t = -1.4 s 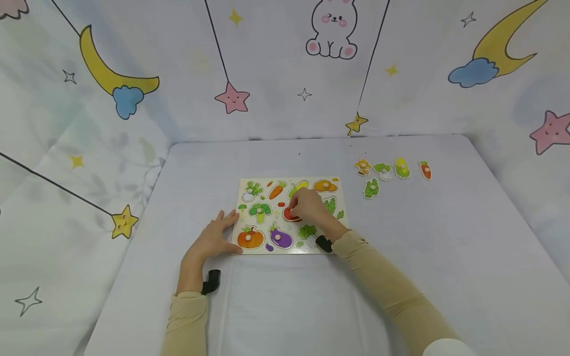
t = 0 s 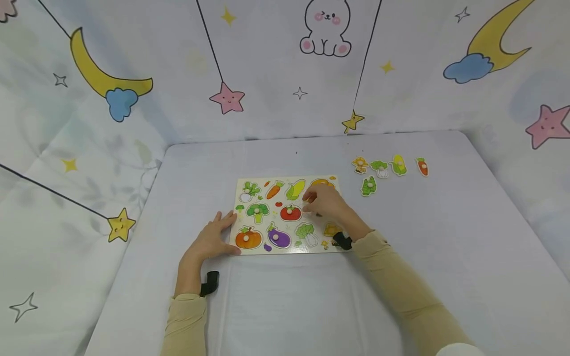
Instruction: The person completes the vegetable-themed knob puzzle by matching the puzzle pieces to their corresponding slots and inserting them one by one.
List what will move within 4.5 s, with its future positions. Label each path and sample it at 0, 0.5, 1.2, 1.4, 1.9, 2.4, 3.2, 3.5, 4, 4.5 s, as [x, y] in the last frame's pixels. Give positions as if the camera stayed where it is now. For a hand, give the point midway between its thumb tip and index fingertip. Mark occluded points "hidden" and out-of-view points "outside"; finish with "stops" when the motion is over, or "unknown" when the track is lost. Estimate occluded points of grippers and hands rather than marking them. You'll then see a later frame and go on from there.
green pea pod puzzle piece: [369, 186] [369, 186] [368, 187] [367, 187] [364, 186] [335, 202] [324, 208] stops
right hand: [305, 205] [364, 181] [371, 186] [370, 185] [368, 185] [338, 199] [326, 209] [326, 208] [384, 170] [431, 162]

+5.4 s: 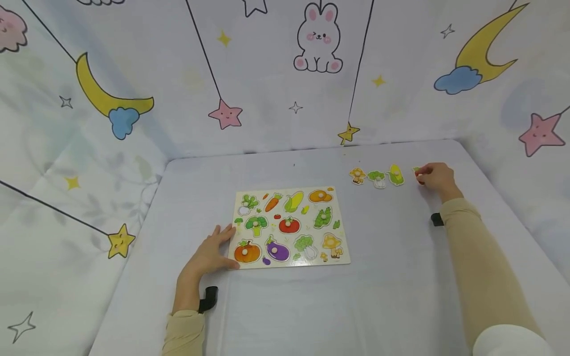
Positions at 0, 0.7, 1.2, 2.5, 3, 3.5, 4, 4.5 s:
orange carrot puzzle piece: [419, 176] [410, 174] [340, 177] [269, 204] stops
right hand: [423, 176] [413, 173] [341, 175] [270, 205] stops

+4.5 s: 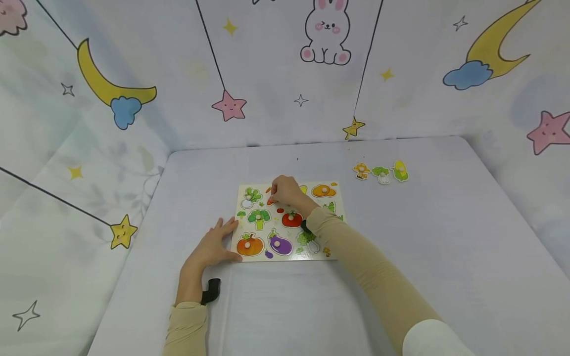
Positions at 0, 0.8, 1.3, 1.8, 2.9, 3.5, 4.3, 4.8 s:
yellow corn puzzle piece: [400, 171] [400, 171] [400, 171] [400, 171] [371, 170] [296, 195] stops
right hand: [272, 200] [339, 172] [410, 162] [404, 168] [375, 168] [302, 191] [297, 197] [297, 196]

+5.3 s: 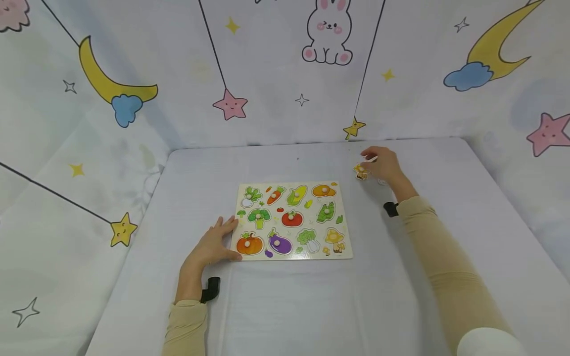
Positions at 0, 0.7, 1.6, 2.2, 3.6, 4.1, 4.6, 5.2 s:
green and white cabbage puzzle piece: [381, 175] [381, 174] [380, 174] [321, 221] [308, 239] stops
right hand: [363, 160] [383, 172] [382, 173] [323, 224] [309, 241] [360, 152] [361, 170] [363, 169]

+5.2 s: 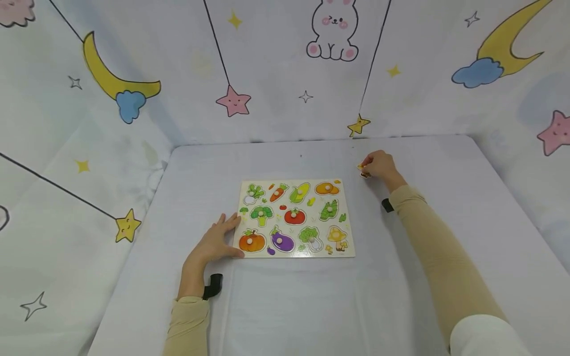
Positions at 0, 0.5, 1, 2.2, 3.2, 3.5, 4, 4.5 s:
yellow-orange mushroom puzzle piece: [364, 170] [364, 169] [350, 201] [338, 240] [338, 241] [338, 241] [352, 241] [352, 241]
vegetable puzzle board: [294, 219] [294, 219] [294, 219] [294, 219] [294, 219] [294, 219] [296, 218] [317, 218]
right hand: [367, 168] [365, 167] [348, 202] [337, 241] [338, 241] [337, 240] [378, 224] [395, 225]

